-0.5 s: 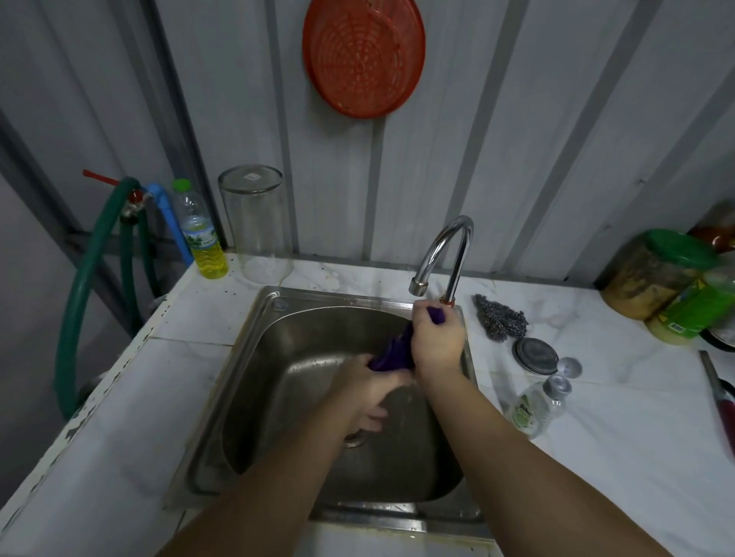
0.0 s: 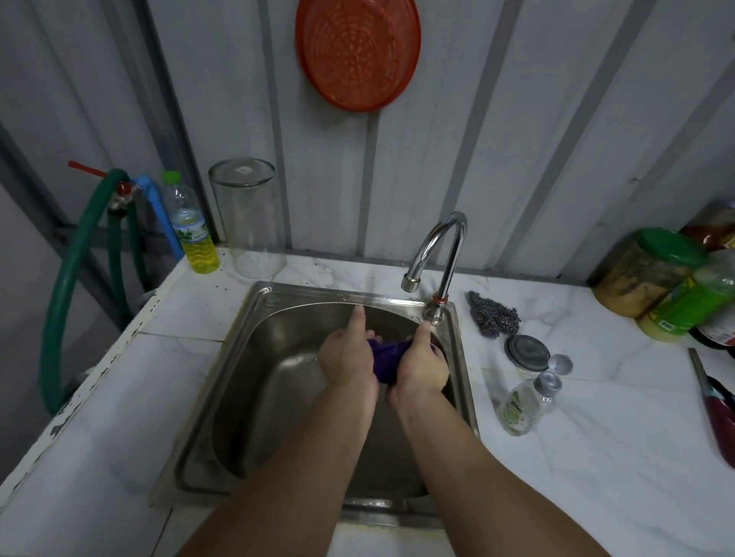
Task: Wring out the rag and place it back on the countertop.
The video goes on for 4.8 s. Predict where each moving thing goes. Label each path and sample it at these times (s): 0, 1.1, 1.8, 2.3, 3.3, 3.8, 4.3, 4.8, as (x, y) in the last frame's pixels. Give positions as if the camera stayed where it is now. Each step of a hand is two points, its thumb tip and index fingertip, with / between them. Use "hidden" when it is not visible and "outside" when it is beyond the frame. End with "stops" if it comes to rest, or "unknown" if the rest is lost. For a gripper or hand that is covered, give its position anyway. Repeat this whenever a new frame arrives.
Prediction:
dark purple rag: (388, 359) (399, 347) (397, 355) (369, 351) (393, 350) (401, 367) (534, 465) (589, 549)
left hand: (362, 309)/(368, 330) (413, 395)/(399, 390) (407, 383)/(392, 373) (354, 313)/(345, 297) (389, 355)/(367, 297) (400, 357)/(398, 335) (525, 464)/(511, 433) (575, 542)/(568, 524)
right hand: (420, 326)/(406, 337) (382, 306)/(384, 307) (405, 313)/(396, 325) (408, 358)/(401, 342) (395, 345)/(421, 302) (411, 360)/(408, 349) (559, 455)/(558, 447) (605, 542)/(607, 545)

